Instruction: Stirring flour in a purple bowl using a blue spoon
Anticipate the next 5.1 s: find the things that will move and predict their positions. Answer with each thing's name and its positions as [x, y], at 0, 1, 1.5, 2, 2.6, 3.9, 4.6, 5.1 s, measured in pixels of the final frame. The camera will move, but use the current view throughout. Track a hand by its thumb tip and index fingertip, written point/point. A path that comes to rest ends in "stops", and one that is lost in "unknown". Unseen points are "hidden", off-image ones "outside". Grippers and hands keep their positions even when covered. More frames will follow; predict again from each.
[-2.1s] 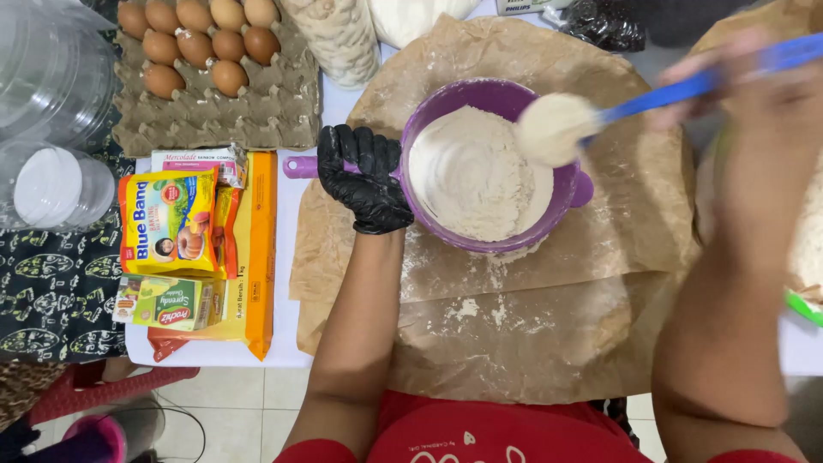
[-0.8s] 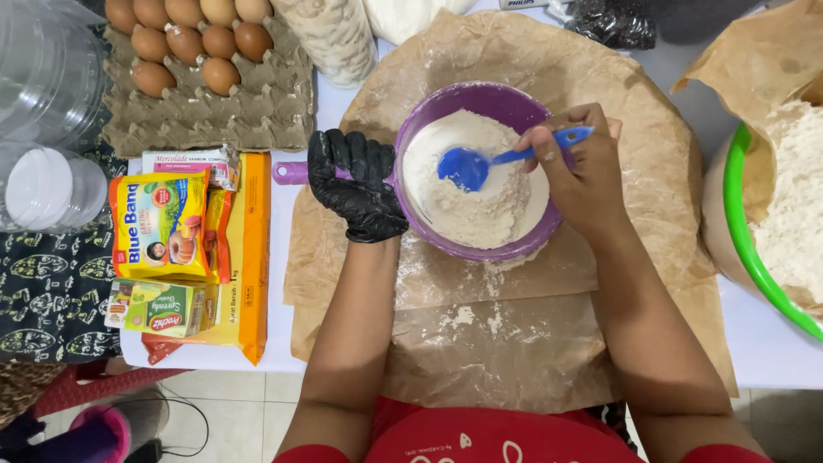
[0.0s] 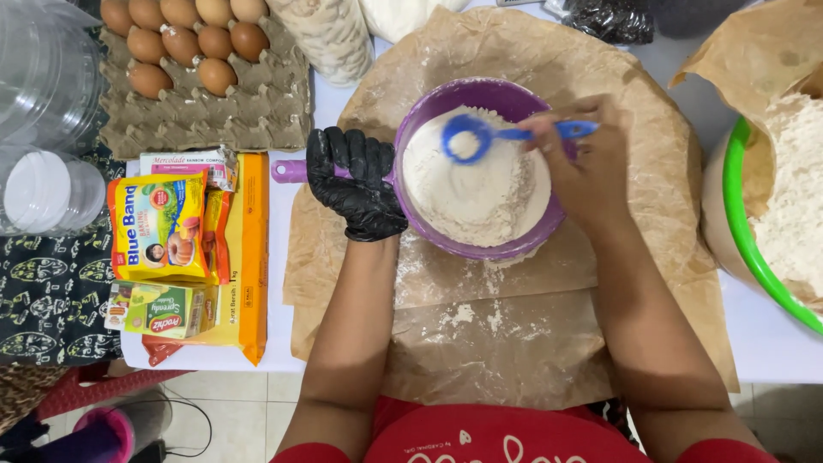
blue plastic spoon: [512, 134] [538, 148] [507, 152] [520, 141] [519, 140] [481, 151] [503, 148] [502, 140]
right hand: [540, 125]/[530, 132] [559, 115]/[545, 142] [522, 144]/[517, 148] [532, 134]/[526, 140] [537, 137]/[536, 143] [491, 152]/[483, 149] [522, 152]/[507, 151] [508, 163]/[505, 155]

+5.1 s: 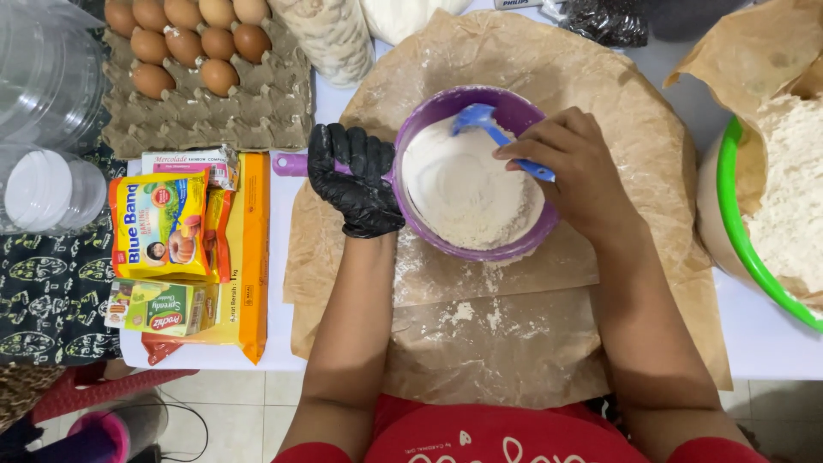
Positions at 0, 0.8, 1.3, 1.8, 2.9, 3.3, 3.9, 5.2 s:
blue plastic spoon: [502, 140] [504, 177] [511, 131] [511, 135] [528, 145] [528, 142] [530, 171] [531, 144]
left hand: [314, 141]/[339, 162] [303, 155]/[334, 169] [309, 147]/[338, 166] [311, 150]/[337, 166] [309, 155]/[340, 165] [308, 156]/[337, 167] [309, 147]/[335, 167] [309, 146]/[334, 167]
right hand: [507, 162]/[504, 155] [519, 144]/[500, 173] [543, 152]/[518, 135] [537, 126]/[518, 134] [539, 131]/[529, 142] [541, 133]/[533, 137] [537, 147]/[533, 169] [536, 146]/[531, 148]

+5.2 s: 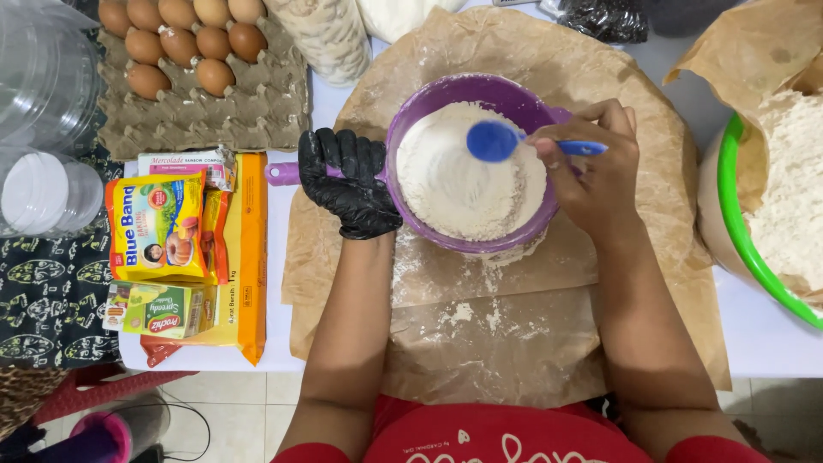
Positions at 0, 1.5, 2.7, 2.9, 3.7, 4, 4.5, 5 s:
blue plastic spoon: [530, 141] [508, 134] [477, 183] [479, 168] [514, 128] [487, 160] [491, 166] [507, 170]
right hand: [535, 143]/[530, 145] [508, 160]/[506, 147] [494, 165]/[474, 186] [503, 149]/[473, 165] [531, 152]/[515, 131] [518, 141]/[496, 152] [513, 147]/[497, 159] [525, 148]/[519, 159]

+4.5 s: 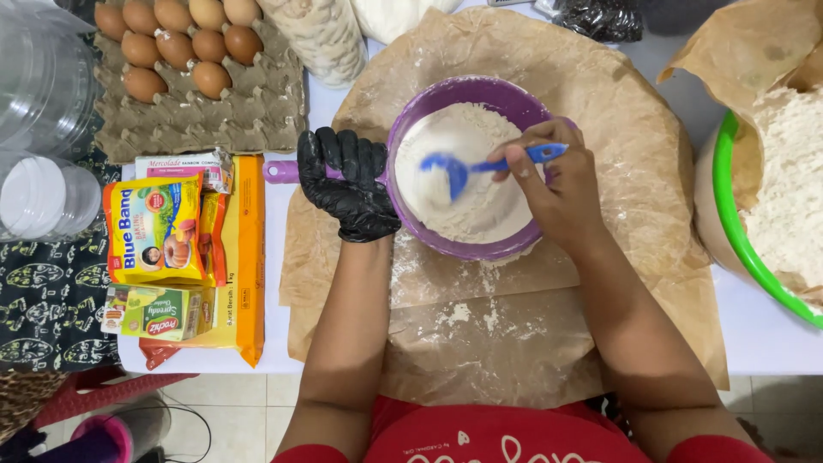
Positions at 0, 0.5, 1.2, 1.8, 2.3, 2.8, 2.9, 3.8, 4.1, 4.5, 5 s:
blue plastic spoon: [489, 166] [505, 170] [468, 167] [530, 132] [548, 150] [546, 136] [536, 134] [468, 190] [509, 175] [506, 153] [524, 153]
right hand: [509, 147]/[495, 159] [522, 148]/[516, 159] [486, 171]/[471, 168] [553, 141]/[533, 149] [575, 118]/[566, 139] [566, 112]/[558, 136] [556, 113]/[549, 134] [489, 194]/[473, 198] [532, 172]/[509, 174] [532, 177]/[511, 166] [554, 123]/[530, 142]

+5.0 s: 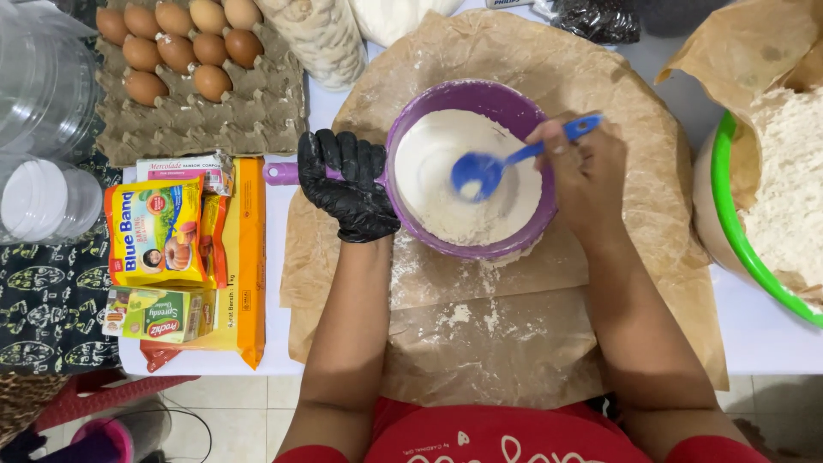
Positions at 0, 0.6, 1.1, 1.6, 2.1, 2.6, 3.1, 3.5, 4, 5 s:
blue plastic spoon: [522, 154] [497, 172] [502, 143] [514, 141] [505, 172] [503, 161] [521, 132] [504, 165] [490, 148] [490, 147]
right hand: [552, 124]/[528, 143] [517, 152]/[504, 161] [521, 142]/[510, 140] [531, 143]/[515, 141] [525, 157]/[513, 164] [523, 159]/[511, 163] [539, 140]/[526, 136] [521, 161]/[510, 163] [512, 159]/[499, 154] [508, 159]/[496, 155]

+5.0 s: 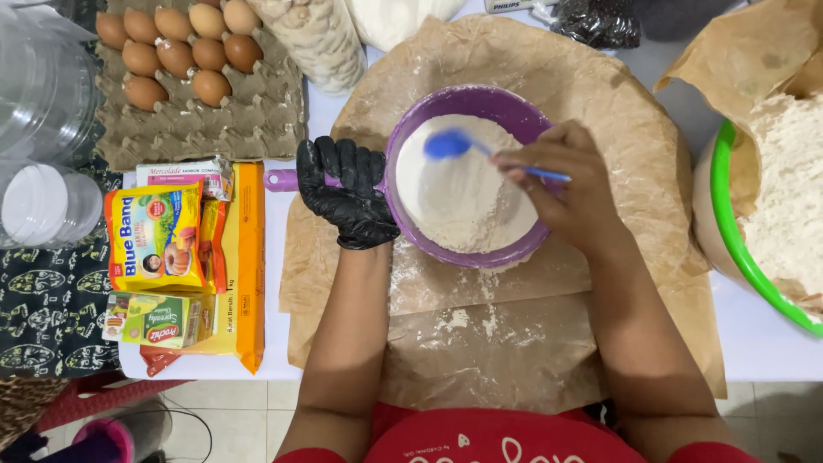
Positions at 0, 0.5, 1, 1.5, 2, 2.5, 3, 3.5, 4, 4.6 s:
blue plastic spoon: [490, 154] [522, 169] [505, 161] [533, 149] [523, 172] [523, 175] [514, 142] [504, 153] [506, 181] [501, 141]
right hand: [508, 167]/[496, 162] [536, 160]/[523, 166] [521, 169]/[507, 166] [544, 148]/[528, 153] [537, 166]/[523, 172] [536, 167]/[524, 178] [521, 158]/[514, 153] [514, 166]/[510, 163] [516, 175]/[512, 174] [508, 161]/[501, 151]

